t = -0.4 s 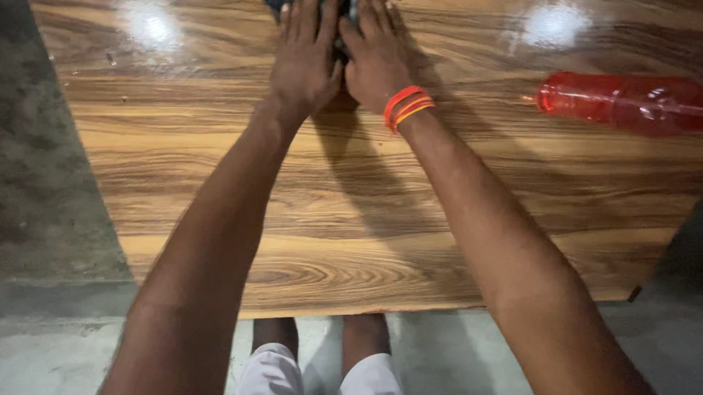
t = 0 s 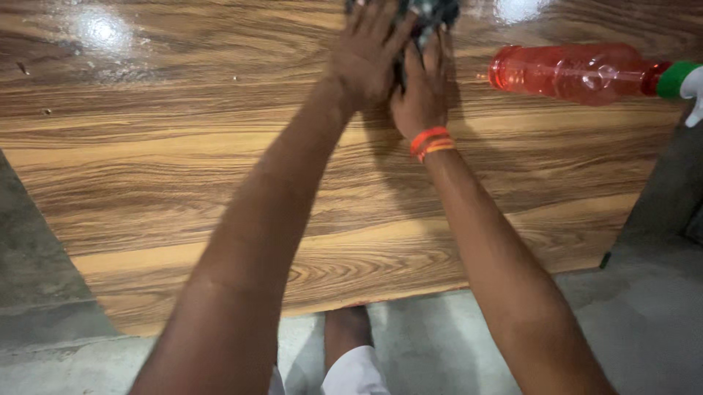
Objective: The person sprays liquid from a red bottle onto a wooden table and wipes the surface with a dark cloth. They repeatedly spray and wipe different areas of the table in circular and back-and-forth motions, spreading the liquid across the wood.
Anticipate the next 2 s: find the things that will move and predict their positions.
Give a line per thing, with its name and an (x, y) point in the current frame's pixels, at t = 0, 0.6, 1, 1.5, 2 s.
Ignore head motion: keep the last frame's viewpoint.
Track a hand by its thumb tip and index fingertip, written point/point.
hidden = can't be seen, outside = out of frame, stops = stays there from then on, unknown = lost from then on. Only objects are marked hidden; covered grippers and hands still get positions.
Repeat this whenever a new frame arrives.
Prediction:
dark cloth: (409, 16) (336, 34) (170, 15) (135, 83) (258, 66)
left hand: (402, 66)/(413, 4) (321, 94)/(333, 41) (172, 65)/outside (178, 139)/(130, 92) (282, 119)/(254, 70)
right hand: (399, 83)/(407, 38) (328, 99)/(334, 62) (192, 68)/(180, 24) (191, 142)/(163, 109) (299, 120)/(282, 90)

